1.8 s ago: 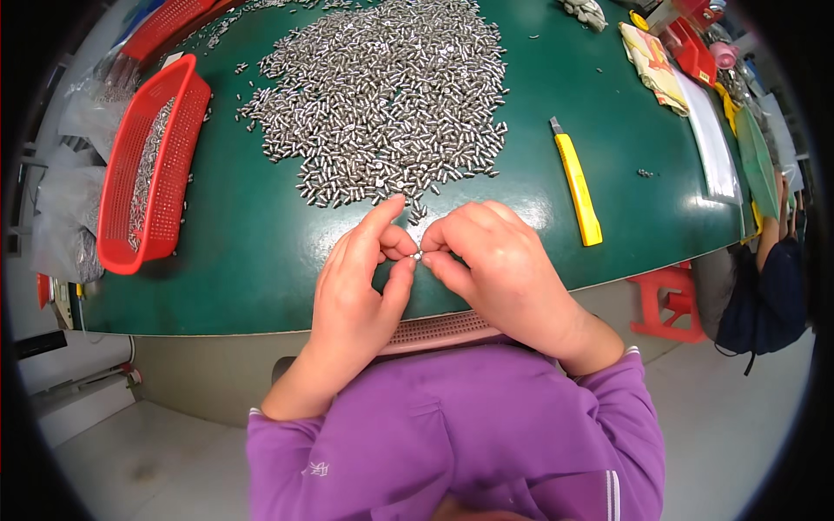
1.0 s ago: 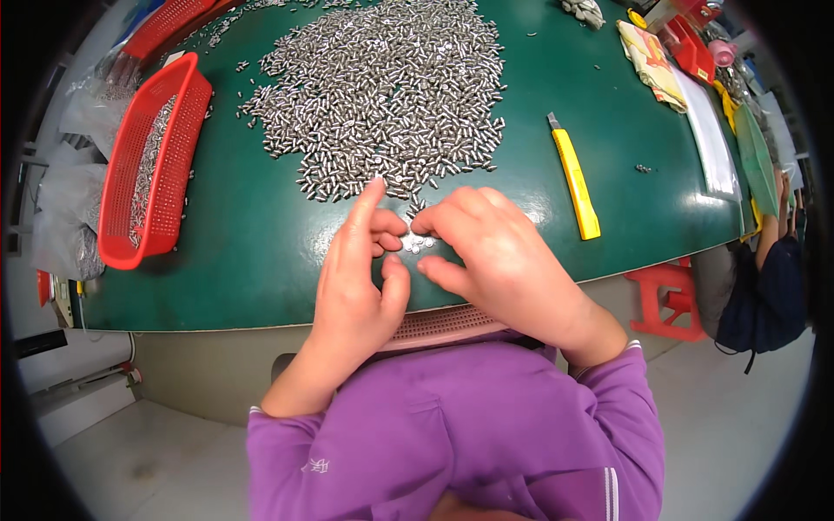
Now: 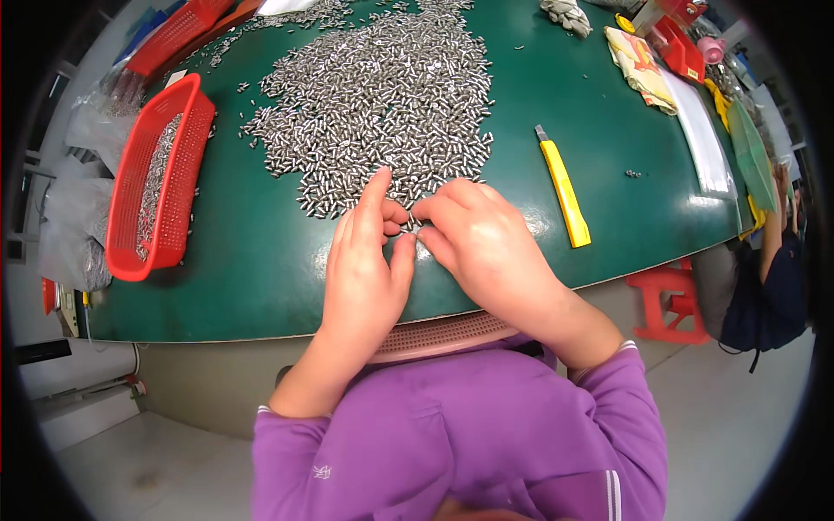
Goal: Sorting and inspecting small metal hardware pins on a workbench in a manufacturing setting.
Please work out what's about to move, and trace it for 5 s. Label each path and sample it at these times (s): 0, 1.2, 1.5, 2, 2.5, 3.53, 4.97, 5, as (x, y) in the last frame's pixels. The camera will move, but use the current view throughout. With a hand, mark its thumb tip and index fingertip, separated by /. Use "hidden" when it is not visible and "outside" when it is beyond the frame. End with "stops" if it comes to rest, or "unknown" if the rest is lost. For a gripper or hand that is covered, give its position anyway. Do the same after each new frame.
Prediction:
small bunch of metal pins: (410, 224) (412, 252) (411, 254) (410, 251) (413, 255) stops
left hand: (405, 240)/(387, 169) (405, 267)/(386, 188) (405, 265)/(393, 192) (400, 260)/(389, 194) (403, 261)/(388, 198) (404, 267)/(397, 207) (404, 267)/(389, 198) (404, 268)/(386, 197)
right hand: (431, 237)/(430, 223) (433, 259)/(444, 253) (434, 261)/(437, 251) (428, 254)/(424, 240) (431, 255)/(428, 243) (441, 262)/(433, 253) (429, 263)/(402, 227) (429, 263)/(402, 227)

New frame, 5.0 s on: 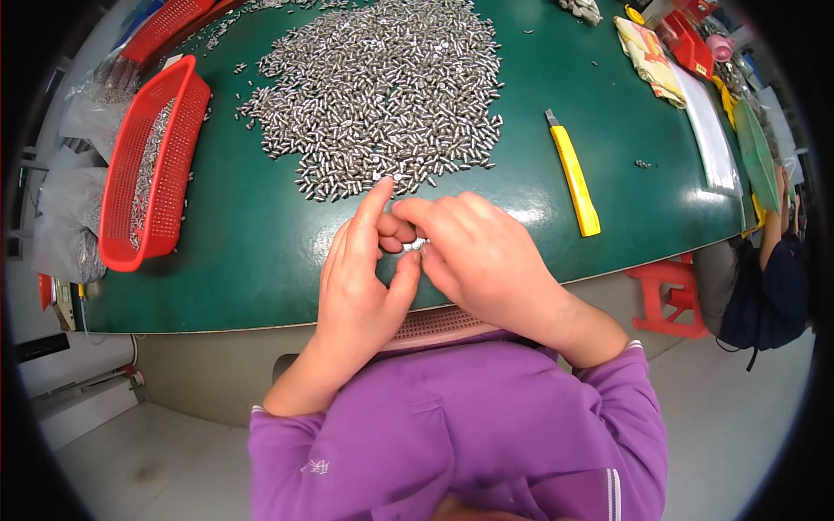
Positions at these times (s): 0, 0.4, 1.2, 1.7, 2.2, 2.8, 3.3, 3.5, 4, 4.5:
yellow utility knife: (573, 173) (573, 173) (573, 173) (573, 173) (586, 197) (508, 295) (483, 288) stops
small bunch of metal pins: (414, 245) (417, 243) (438, 309) hidden hidden hidden hidden hidden hidden hidden
single metal pin: hidden hidden hidden (440, 279) (433, 260) stops
left hand: (407, 255)/(390, 180) (400, 256)/(382, 174) (429, 330)/(436, 243) (437, 286)/(436, 258) (420, 263)/(427, 256) (421, 266)/(430, 255) (422, 265)/(419, 262) stops
right hand: (434, 249)/(407, 211) (437, 249)/(410, 200) (460, 319)/(441, 293) (478, 288)/(472, 247) (586, 230)/(589, 194) (516, 326)/(511, 271) (503, 333)/(485, 276) (504, 331)/(483, 276) (504, 334)/(484, 277) (512, 327)/(484, 273)

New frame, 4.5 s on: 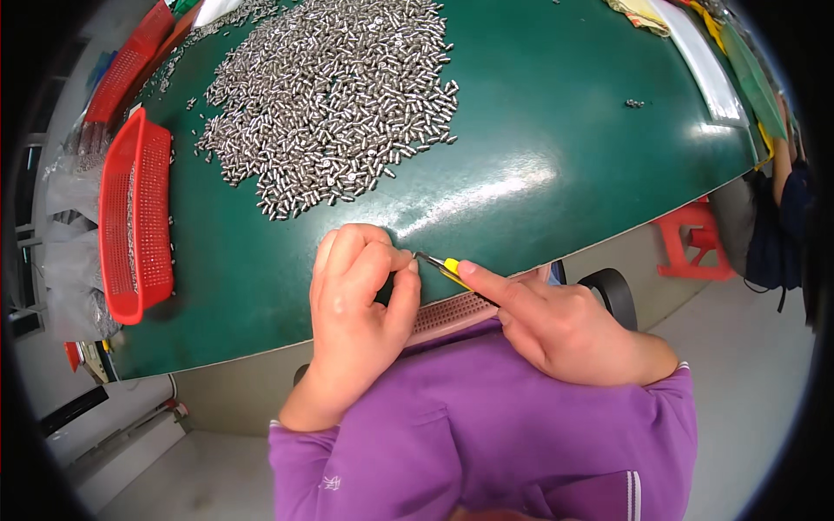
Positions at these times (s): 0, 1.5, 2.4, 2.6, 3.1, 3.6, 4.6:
yellow utility knife: (468, 280) (575, 132) stops
small bunch of metal pins: hidden (385, 174) (395, 221) stops
single metal pin: (414, 255) (370, 214) hidden hidden hidden hidden hidden
left hand: (406, 267)/(402, 265) (363, 225)/(356, 215) (383, 234)/(357, 157) (385, 232)/(365, 161) (382, 240)/(356, 170) (384, 244)/(351, 168) (387, 235)/(358, 159)
right hand: (515, 311)/(468, 262) (418, 199)/(393, 162) (422, 217)/(412, 204) (420, 215)/(413, 208) (427, 226)/(418, 219) (429, 224)/(421, 211) (418, 228)/(418, 213)

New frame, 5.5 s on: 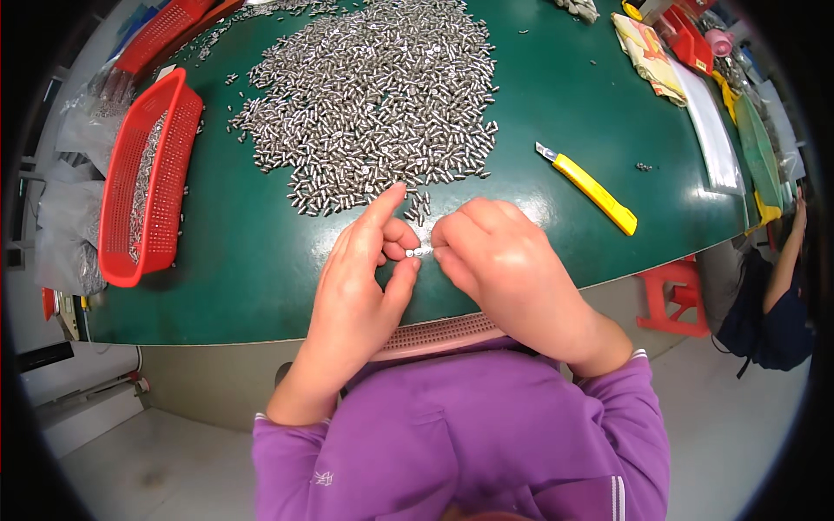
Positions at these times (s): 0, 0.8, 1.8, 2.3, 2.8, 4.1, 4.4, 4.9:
yellow utility knife: (589, 188) (589, 188) (589, 188) (597, 199) (456, 288) (582, 196) (594, 188) (594, 188)
small bunch of metal pins: (416, 253) (423, 247) (461, 333) hidden hidden hidden hidden hidden
small bunch of metal pins: hidden hidden hidden hidden hidden hidden (413, 209) (416, 236)
single metal pin: hidden hidden (398, 259) (399, 261) (407, 262) (398, 246) (393, 224) hidden
left hand: (407, 263)/(404, 187) (416, 257)/(410, 179) (389, 263)/(380, 199) (387, 263)/(372, 200) (396, 268)/(371, 198) (385, 251)/(368, 206) (389, 234)/(378, 171) (404, 243)/(397, 172)
right hand: (450, 253)/(451, 246) (449, 256)/(448, 238) (479, 338)/(469, 310) (606, 234)/(611, 210) (492, 335)/(463, 276) (583, 229)/(571, 177) (479, 232)/(478, 207) (440, 239)/(442, 231)

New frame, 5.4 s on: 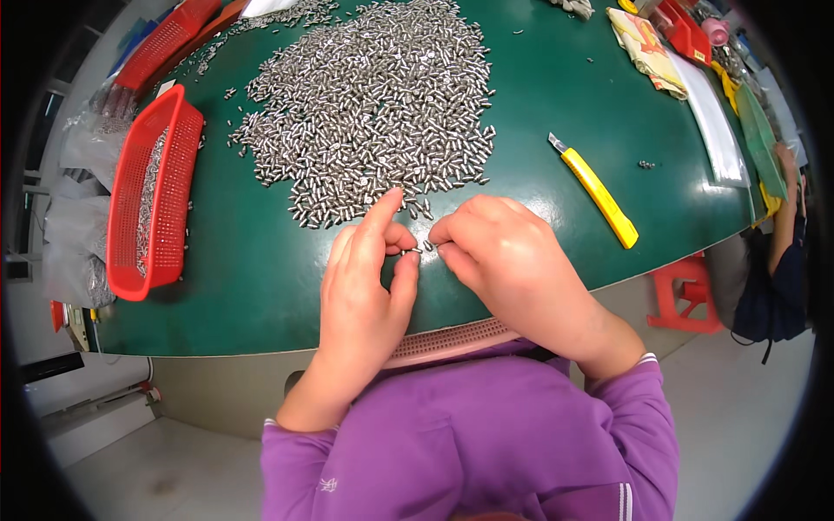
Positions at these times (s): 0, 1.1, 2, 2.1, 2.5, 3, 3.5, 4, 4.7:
small bunch of metal pins: (421, 247) (418, 247) (415, 251) (416, 252) (417, 256) (411, 258) (458, 333) hidden hidden
small bunch of metal pins: hidden hidden hidden hidden hidden hidden hidden (417, 210) (414, 246)
left hand: (405, 255)/(398, 187) (401, 259)/(386, 171) (405, 256)/(393, 182) (406, 258)/(394, 185) (406, 264)/(396, 187) (360, 255)/(334, 179) (378, 288)/(413, 230) (256, 258)/(212, 212) (405, 257)/(388, 177)
right hand: (451, 253)/(450, 244) (444, 253)/(450, 244) (435, 254)/(440, 241) (436, 256)/(441, 242) (441, 258)/(444, 245) (427, 266)/(422, 250) (480, 339)/(466, 323) (488, 254)/(474, 226) (440, 249)/(441, 242)

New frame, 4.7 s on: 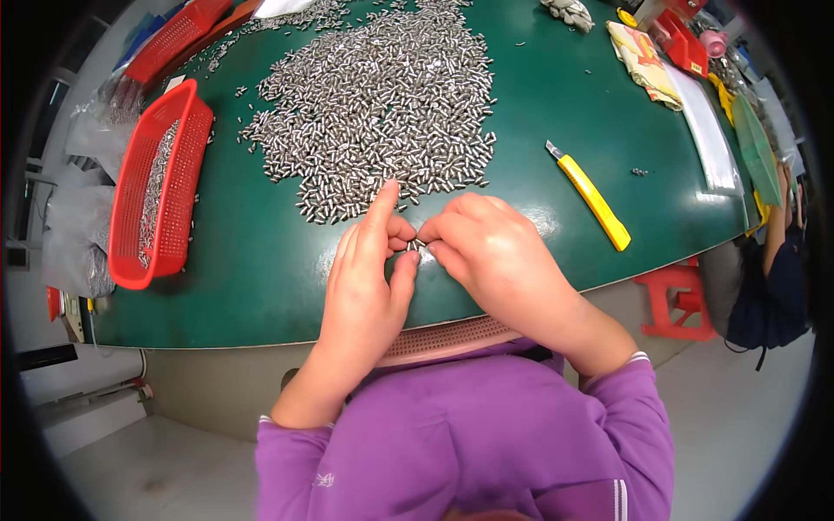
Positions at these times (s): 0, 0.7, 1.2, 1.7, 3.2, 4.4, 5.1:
left hand: (405, 256)/(392, 179) (404, 257)/(390, 187) (406, 258)/(387, 186) (407, 258)/(391, 196) (384, 251)/(373, 186) (363, 254)/(338, 179) (403, 238)/(380, 165)
right hand: (440, 248)/(441, 242) (437, 251)/(433, 238) (437, 248)/(437, 238) (430, 258)/(436, 243) (437, 256)/(436, 243) (428, 260)/(421, 246) (439, 232)/(423, 197)

